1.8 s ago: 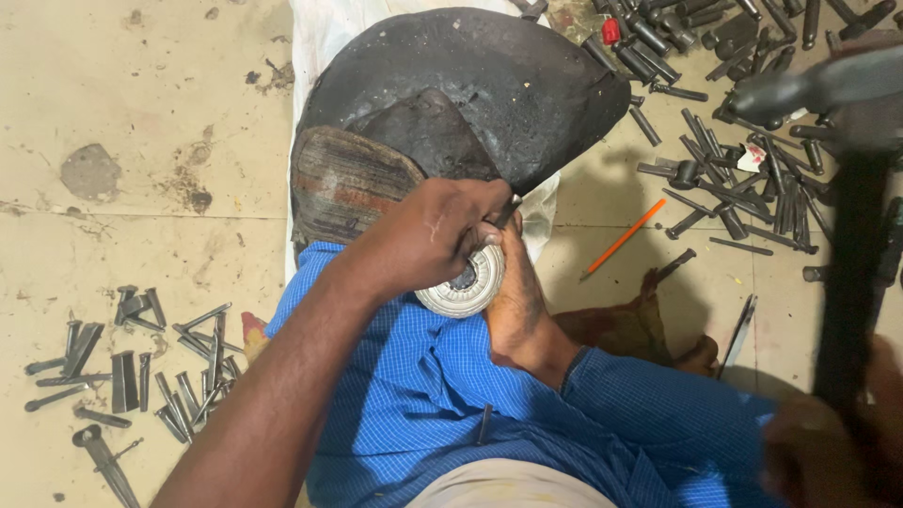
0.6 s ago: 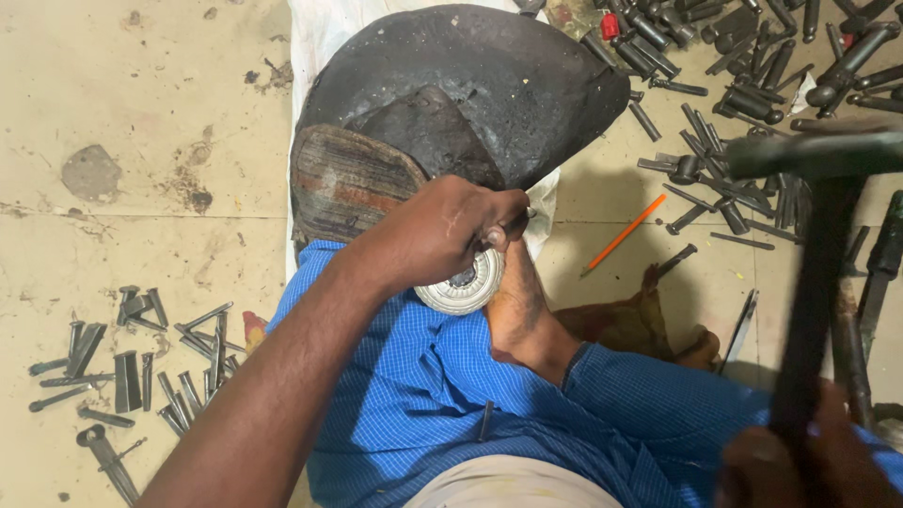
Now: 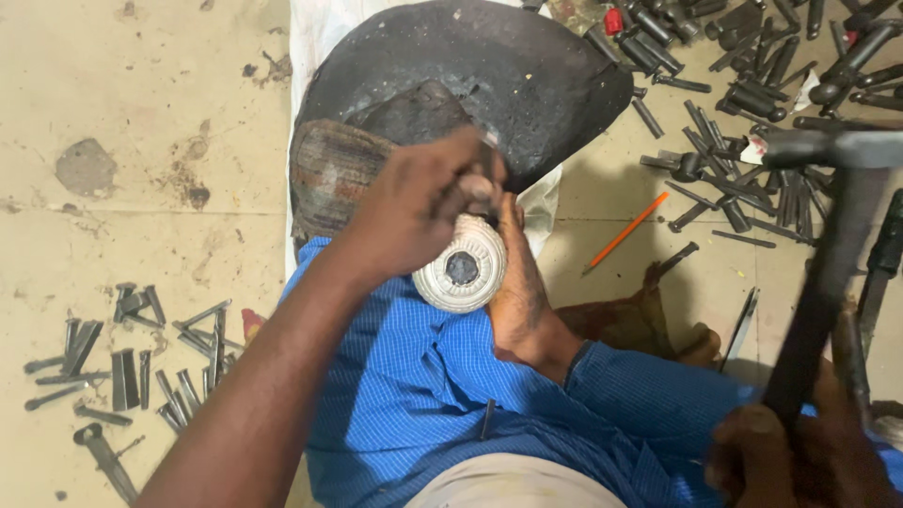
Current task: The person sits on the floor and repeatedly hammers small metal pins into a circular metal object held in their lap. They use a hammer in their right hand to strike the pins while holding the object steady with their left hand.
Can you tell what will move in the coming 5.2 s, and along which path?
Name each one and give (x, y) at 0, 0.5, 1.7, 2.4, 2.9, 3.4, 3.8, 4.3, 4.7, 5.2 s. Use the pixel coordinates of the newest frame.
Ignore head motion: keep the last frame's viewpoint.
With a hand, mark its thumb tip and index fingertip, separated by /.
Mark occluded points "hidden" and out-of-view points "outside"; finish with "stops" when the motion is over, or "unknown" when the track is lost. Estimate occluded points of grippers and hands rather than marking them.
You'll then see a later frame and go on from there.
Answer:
dark-handled hammer: (827, 275) (576, 264) (457, 116) (650, 223) (655, 247) (610, 249) (597, 223) (705, 137) (680, 176) (760, 64)
small steel punch: (484, 158) (459, 156) (332, 292) (325, 231) (361, 246) (371, 254) (383, 250) (354, 260) (357, 276) (371, 276)
round embossed silver vessel: (460, 265) (455, 267) (444, 271) (442, 274) (456, 271) (466, 274) stops
left hand: (477, 184)/(483, 174) (464, 174)/(473, 174) (345, 288)/(367, 280) (354, 237)/(334, 224) (365, 268)/(370, 248) (377, 272)/(377, 257) (388, 262)/(381, 253) (365, 261)/(356, 254) (372, 282)/(361, 276) (379, 294)/(372, 275)
right hand: (745, 412)/(777, 373) (539, 369)/(544, 337) (442, 236)/(454, 214) (662, 363)/(674, 310) (737, 364)/(702, 296) (677, 371)/(697, 300) (691, 371)/(705, 300) (762, 354)/(787, 294) (773, 343)/(793, 270) (755, 357)/(769, 292)

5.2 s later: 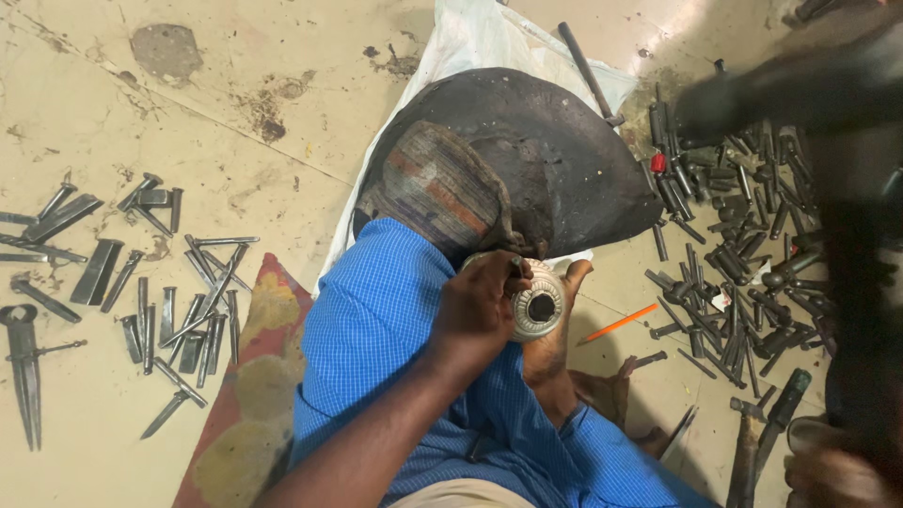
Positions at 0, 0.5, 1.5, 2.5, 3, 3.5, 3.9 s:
dark-handled hammer: (864, 240) (826, 289) (640, 315) (754, 297) (835, 284) (652, 319) (802, 304)
small steel punch: (515, 270) (514, 254) (539, 263) (565, 258) (559, 251) (563, 259) (569, 252)
left hand: (510, 287)/(520, 269) (519, 267)/(525, 255) (534, 276)/(540, 257) (551, 280)/(555, 269) (559, 270)/(553, 259) (554, 281)/(561, 255) (553, 277)/(572, 252)
right hand: (800, 430)/(818, 388) (843, 423)/(840, 397) (790, 424)/(779, 410) (608, 261)/(553, 246) (719, 328)/(672, 315) (708, 339)/(688, 327) (797, 407)/(785, 387)

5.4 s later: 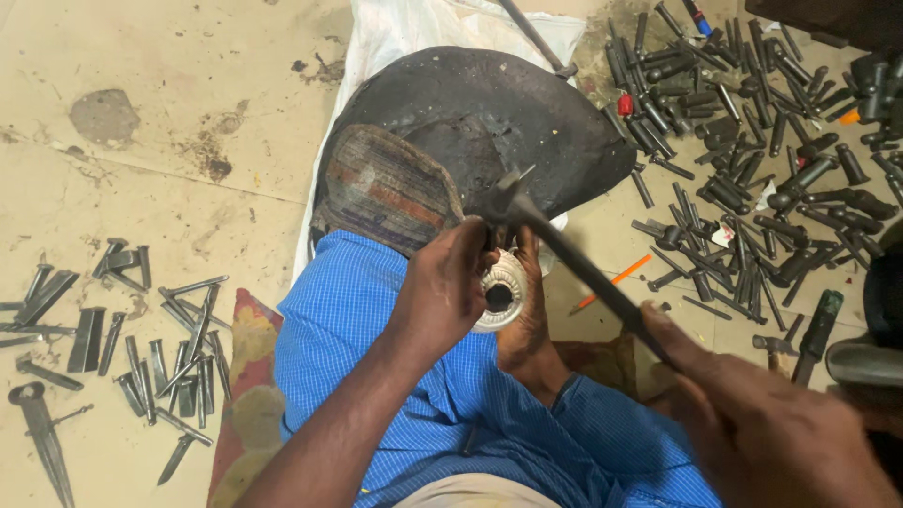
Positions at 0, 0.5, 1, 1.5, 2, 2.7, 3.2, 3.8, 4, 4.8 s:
dark-handled hammer: (595, 282) (767, 247) (600, 290) (723, 278) (755, 244) (753, 243) (791, 257) (779, 257) (797, 255) (793, 265)
small steel punch: (492, 238) (500, 230) (508, 232) (497, 224) (503, 235) (500, 228) (527, 228) (517, 223) (517, 229) (525, 230)
left hand: (478, 263)/(482, 236) (476, 260)/(496, 223) (483, 263)/(500, 227) (504, 245)/(493, 236) (491, 257)/(499, 233) (506, 243)/(504, 217) (522, 244)/(519, 239) (516, 243)/(508, 228) (512, 248)/(516, 219) (522, 248)/(519, 237)
right hand: (621, 324)/(621, 278) (783, 353)/(766, 315) (563, 261)/(511, 251) (727, 343)/(711, 324) (566, 232)/(525, 222) (544, 246)/(522, 227) (554, 236)/(518, 230) (555, 228)/(519, 224) stops

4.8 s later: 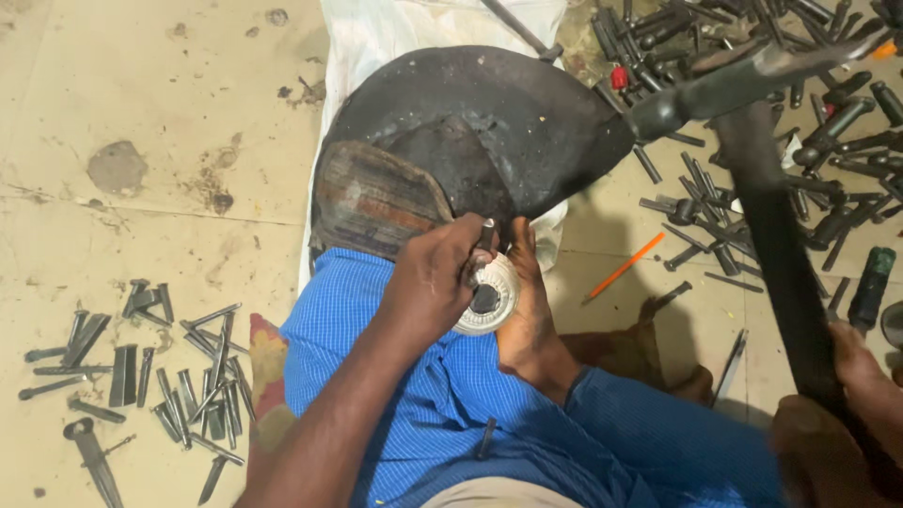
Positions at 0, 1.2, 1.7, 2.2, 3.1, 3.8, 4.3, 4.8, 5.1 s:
dark-handled hammer: (780, 240) hidden (769, 277) (805, 266) (880, 243) (808, 287) (776, 292) (747, 296) (774, 296)
small steel punch: (485, 234) (500, 239) (500, 232) (506, 234) (509, 237) (512, 234) (525, 242) (521, 234) (525, 241)
left hand: (486, 253)/(479, 243) (497, 256)/(493, 234) (505, 246)/(488, 242) (501, 247)/(497, 245) (508, 252)/(498, 240) (517, 248)/(498, 241) (509, 255)/(510, 248) (519, 256)/(507, 243) (520, 263)/(521, 237)
right hand: (525, 226)/(489, 234) (532, 228)/(488, 232) (531, 220)/(501, 233) (535, 222)/(502, 236) (536, 220)/(501, 233) (538, 229)/(505, 239) (546, 234)/(506, 246) (543, 229)/(500, 241) (548, 233)/(493, 236)

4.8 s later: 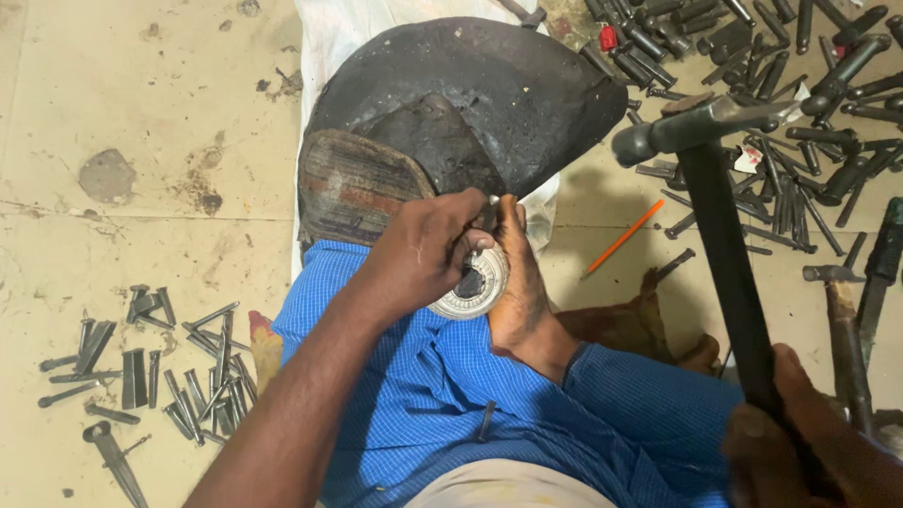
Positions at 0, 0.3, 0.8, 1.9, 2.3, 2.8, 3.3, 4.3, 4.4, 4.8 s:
dark-handled hammer: (731, 261) (758, 260) (808, 257) (672, 291) (734, 288) (857, 258) (739, 300) (689, 302) (627, 292) (525, 214)
small steel punch: (487, 213) (492, 220) (488, 215) (503, 214) (505, 220) (513, 228) (520, 222) (459, 176) (443, 179) (378, 199)
round embossed silver vessel: (466, 279) (466, 279) (466, 279) (466, 279) (466, 279) (466, 279) (466, 279) (464, 274) (463, 275) (451, 266)
left hand: (487, 236)/(473, 223) (489, 244)/(488, 216) (488, 233)/(476, 220) (494, 235)/(495, 218) (486, 239)/(510, 209) (486, 243)/(522, 200) (509, 237)/(514, 218) (471, 189)/(464, 190) (461, 190)/(462, 194) (391, 191)/(403, 195)
right hand: (516, 206)/(472, 222) (523, 210)/(466, 217) (532, 215)/(530, 196) (522, 230)/(496, 222) (515, 225)/(485, 228) (532, 236)/(485, 217) (718, 438)/(749, 379) (646, 409)/(664, 398) (585, 392)/(600, 369) (471, 307)/(492, 293)

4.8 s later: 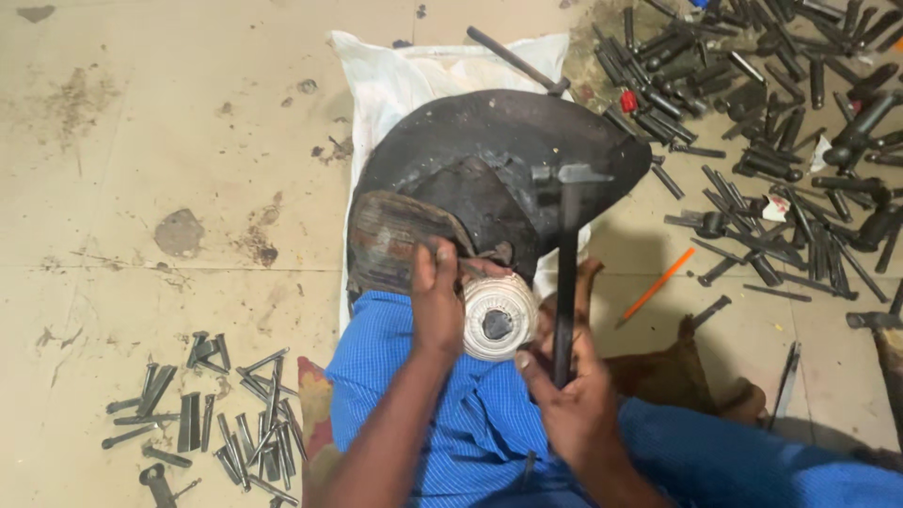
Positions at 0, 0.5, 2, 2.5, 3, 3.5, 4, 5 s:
dark-handled hammer: (567, 268) (636, 267) (725, 251) (668, 286) (761, 279) (776, 272) (793, 263) (855, 269)
small steel punch: (433, 257) (424, 275) (507, 268) (509, 268) (522, 270) (527, 273) (513, 267) (512, 270)
round embossed silver vessel: (497, 316) (486, 316) (515, 328) stops
left hand: (446, 250)/(455, 252) (432, 274)/(433, 267) (525, 283)/(507, 271) (516, 284)/(506, 276) (524, 282)/(518, 281) (517, 289)/(522, 283) (525, 280)/(509, 268) (516, 275)/(512, 274)
right hand: (519, 355)/(538, 342) (621, 371)/(625, 338) (569, 288)/(529, 274) (749, 367)/(743, 342) (556, 267)/(514, 264) (560, 274)/(521, 263) (551, 264)/(504, 268) (548, 266)/(508, 274)

